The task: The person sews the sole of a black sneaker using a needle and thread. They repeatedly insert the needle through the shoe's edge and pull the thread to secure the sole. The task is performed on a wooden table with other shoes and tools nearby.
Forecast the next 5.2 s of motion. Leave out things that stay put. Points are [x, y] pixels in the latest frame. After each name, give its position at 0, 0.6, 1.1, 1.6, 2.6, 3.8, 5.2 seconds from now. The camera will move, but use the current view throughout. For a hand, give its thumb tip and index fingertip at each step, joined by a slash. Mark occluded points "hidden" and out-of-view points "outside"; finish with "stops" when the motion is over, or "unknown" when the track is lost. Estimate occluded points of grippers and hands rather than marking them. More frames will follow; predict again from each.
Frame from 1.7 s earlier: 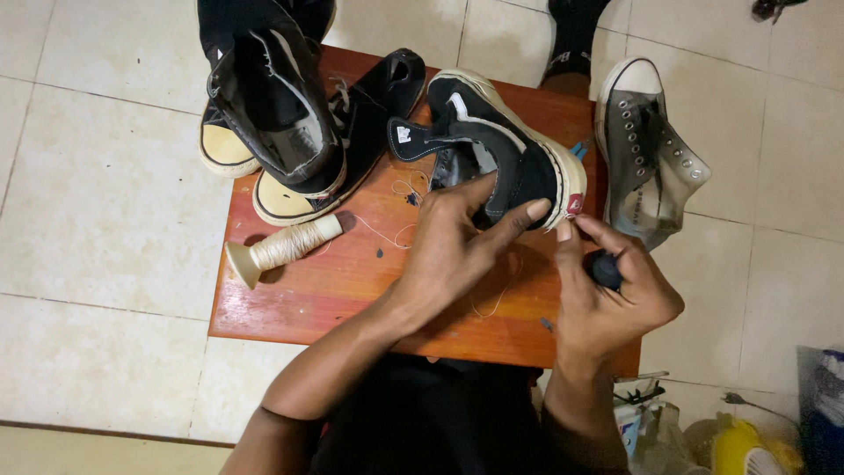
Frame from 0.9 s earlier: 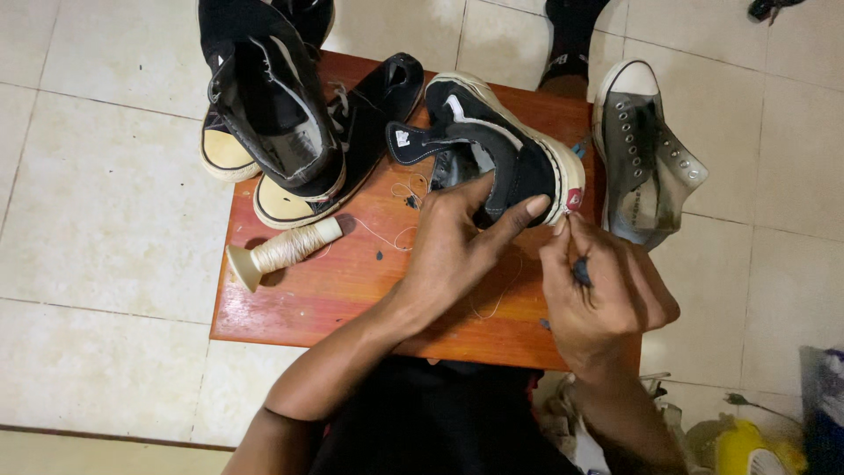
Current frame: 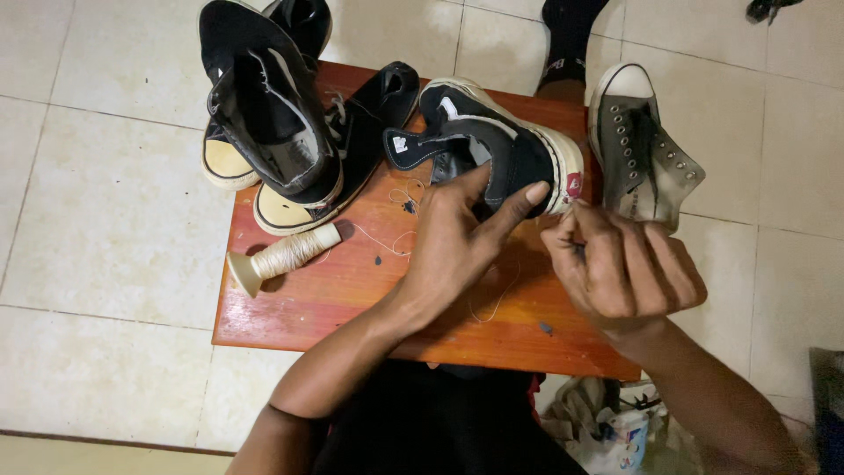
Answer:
black sneaker with red heel label: [502, 149] [493, 143] [496, 143] [489, 140] [485, 139] [483, 139] [478, 136]
black-handled sewing awl: [562, 270] [553, 274] [586, 271] [563, 254] [548, 300] [560, 248] [532, 267]
strand of cream thread: [505, 288] [519, 268] [518, 271] [512, 269] [509, 256] [487, 275] [508, 232]
left hand: [539, 187]/[496, 218] [522, 177]/[489, 204] [525, 172]/[511, 194] [516, 174]/[507, 185] [510, 168]/[498, 180] [512, 167]/[501, 183] [502, 166]/[494, 180]
right hand: [586, 210]/[581, 212] [530, 272]/[545, 267] [542, 231]/[552, 230] [508, 220]/[530, 218] [493, 281]/[500, 284] [512, 219]/[528, 215] [494, 256]/[510, 261]

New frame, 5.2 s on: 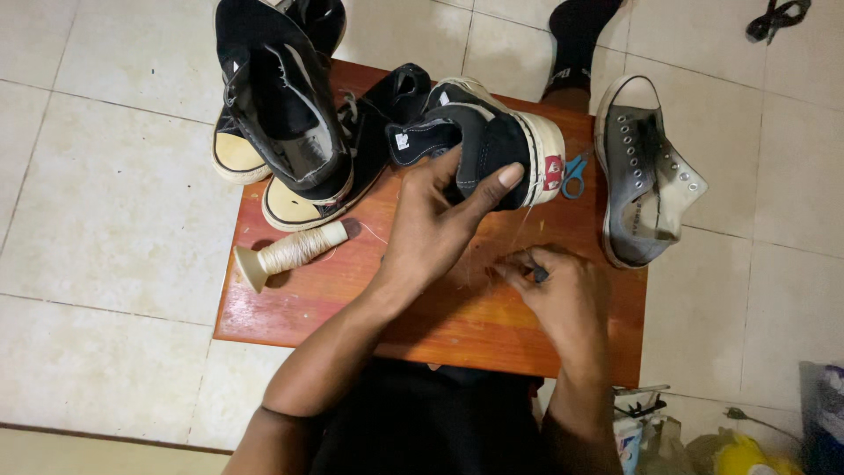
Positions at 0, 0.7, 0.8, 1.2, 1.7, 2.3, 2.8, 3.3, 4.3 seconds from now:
black sneaker with red heel label: [493, 141] [493, 143] [495, 142] [492, 142] [484, 141] [476, 140] [480, 141] stops
black-handled sewing awl: [538, 273] [578, 264] [579, 262] [564, 247] [612, 293] [551, 282] [563, 255] [557, 238] [557, 242]
strand of cream thread: [516, 237] [486, 261] [486, 261] [529, 213] [557, 238] [517, 241] [469, 254] [518, 207] [513, 212]
left hand: [516, 172]/[507, 186] [520, 174]/[508, 188] [521, 171]/[508, 189] [515, 168]/[506, 181] [509, 169]/[500, 179] [500, 163]/[492, 179] [503, 164]/[492, 181] stops
right hand: [501, 260]/[516, 267] [515, 223]/[538, 219] [510, 223]/[539, 221] [510, 214]/[525, 216] [561, 267]/[572, 274] [511, 274]/[513, 275] [509, 237]/[520, 225] [503, 213]/[514, 214] [501, 221]/[514, 210]

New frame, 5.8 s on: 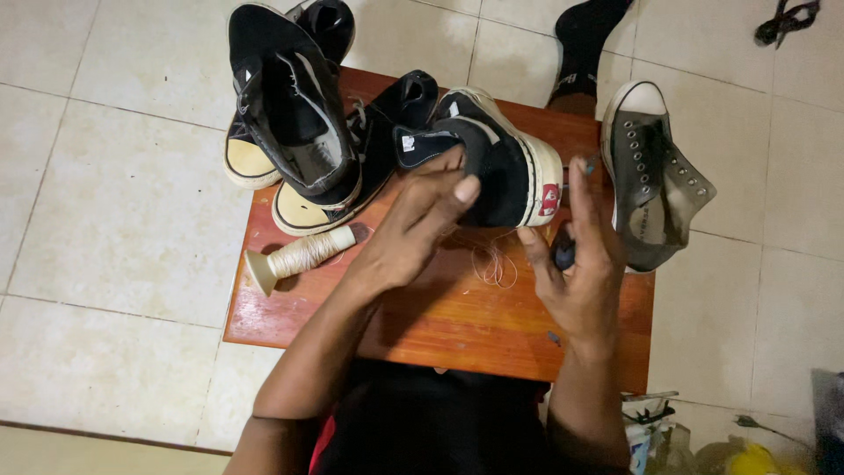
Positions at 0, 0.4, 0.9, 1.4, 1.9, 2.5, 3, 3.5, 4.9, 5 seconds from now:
black-handled sewing awl: [563, 251] [574, 254] [577, 256] [571, 259] [569, 262] [564, 261] [570, 264] [576, 267] [607, 322] [623, 326]
strand of cream thread: [493, 265] [493, 265] [493, 265] [493, 265] [493, 265] [493, 265] [493, 265] [493, 265] [543, 260] [551, 266]
left hand: [488, 193]/[480, 219] [470, 196]/[481, 192] [477, 214]/[430, 226] [488, 208]/[496, 197] [495, 216]/[514, 199] [476, 210]/[444, 216] [478, 242]/[503, 221] [525, 212]/[520, 217] [511, 189]/[486, 213] [515, 197]/[496, 215]
right hand: [521, 229]/[575, 165] [535, 236]/[568, 178] [541, 236]/[577, 181] [532, 240]/[568, 185] [532, 245]/[566, 193] [524, 247]/[561, 194] [529, 248]/[562, 195] [527, 237]/[585, 181] [573, 307]/[567, 304] [575, 308]/[571, 305]

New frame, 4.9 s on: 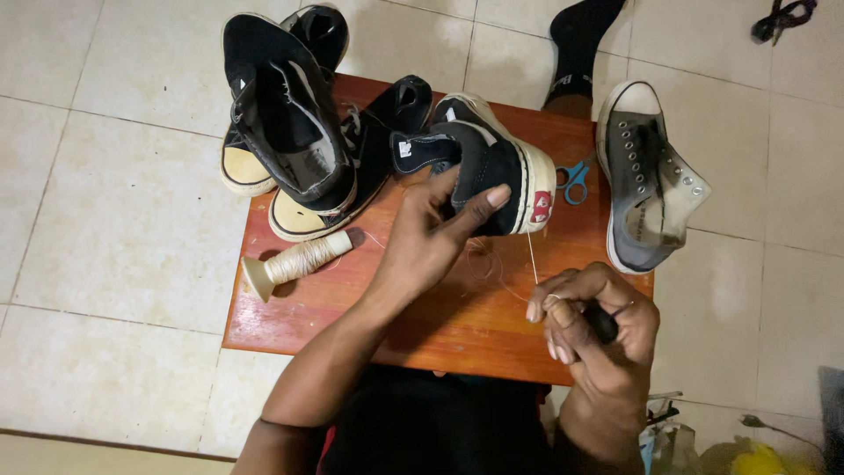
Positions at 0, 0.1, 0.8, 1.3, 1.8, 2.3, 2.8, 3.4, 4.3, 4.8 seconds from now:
black-handled sewing awl: [600, 323] [615, 327] [608, 289] [576, 277] [572, 279] [582, 273] [608, 259] [603, 269] [581, 284] [586, 279]
strand of cream thread: [534, 263] [541, 268] [482, 268] stops
left hand: [501, 192]/[477, 216] [505, 200]/[487, 218] [509, 195]/[484, 217] [511, 196]/[490, 217] [513, 199]/[489, 219] [518, 197]/[497, 219] [516, 200]/[495, 220] [516, 200]/[493, 222] [521, 201]/[509, 218] [519, 200]/[491, 222]
right hand: [566, 309]/[560, 305] [567, 310]/[563, 307] [610, 289]/[613, 244] [540, 257]/[557, 234] [539, 262]/[554, 239] [550, 252]/[562, 234] [564, 243]/[576, 231] [554, 250]/[568, 237] stops

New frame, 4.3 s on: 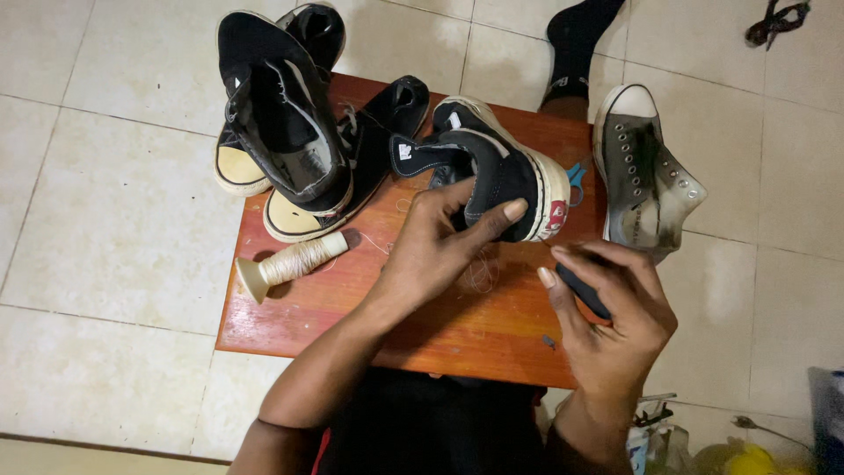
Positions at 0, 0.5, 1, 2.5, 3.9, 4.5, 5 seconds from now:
black-handled sewing awl: [580, 289] [585, 284] [580, 312] [572, 275] [574, 286] [573, 266] [576, 291]
strand of cream thread: [480, 274] [480, 274] [534, 265] [493, 274] [493, 274] [525, 259] [548, 249]
left hand: [521, 206]/[509, 222] [519, 204]/[491, 226] [515, 203]/[496, 224] [522, 206]/[517, 220] [531, 212]/[528, 214] [546, 210]/[508, 239] [523, 194]/[499, 221]
right hand: [551, 264]/[567, 245] [551, 259]/[567, 240] [540, 293]/[552, 279] [515, 236]/[545, 242] [555, 239]/[562, 237] [565, 240]/[577, 240] [551, 279]/[559, 280]

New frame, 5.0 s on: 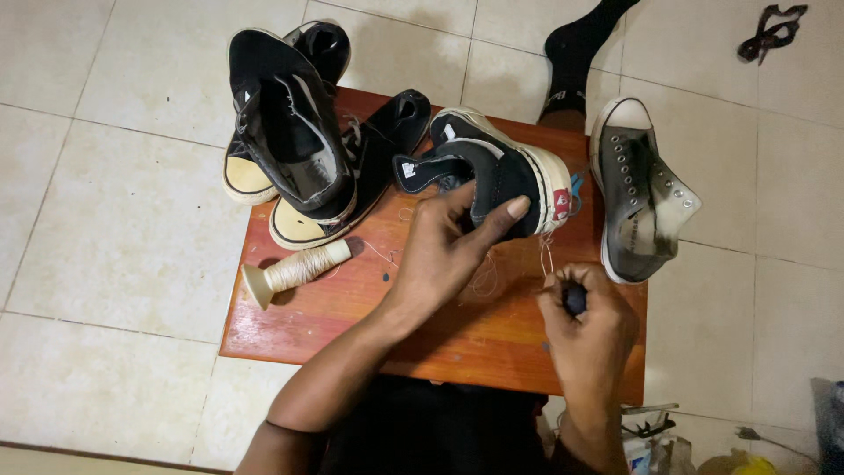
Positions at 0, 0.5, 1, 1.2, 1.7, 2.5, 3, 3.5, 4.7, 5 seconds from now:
black-handled sewing awl: [574, 298] [592, 313] [572, 285] [569, 282] [559, 290] [583, 295] [581, 289] [577, 284] [560, 276] [563, 288]
strand of cream thread: [546, 256] [485, 279] [511, 264] [521, 258] [546, 244] hidden hidden hidden hidden [551, 239]
left hand: [520, 203]/[497, 228] [523, 204]/[498, 230] [525, 209]/[515, 227] [526, 217]/[519, 230] [523, 212]/[514, 224] [522, 205]/[496, 232] [525, 211]/[513, 230] [530, 219]/[517, 238] [525, 212]/[512, 233] [522, 211]/[513, 227]
right hand: [549, 286]/[557, 287] [542, 278]/[559, 280] [538, 230]/[553, 232] [553, 232]/[559, 233] [555, 255]/[562, 261] [550, 243]/[563, 245] [550, 231]/[563, 233] [551, 231]/[560, 234] [556, 235]/[560, 239] [565, 248]/[564, 255]

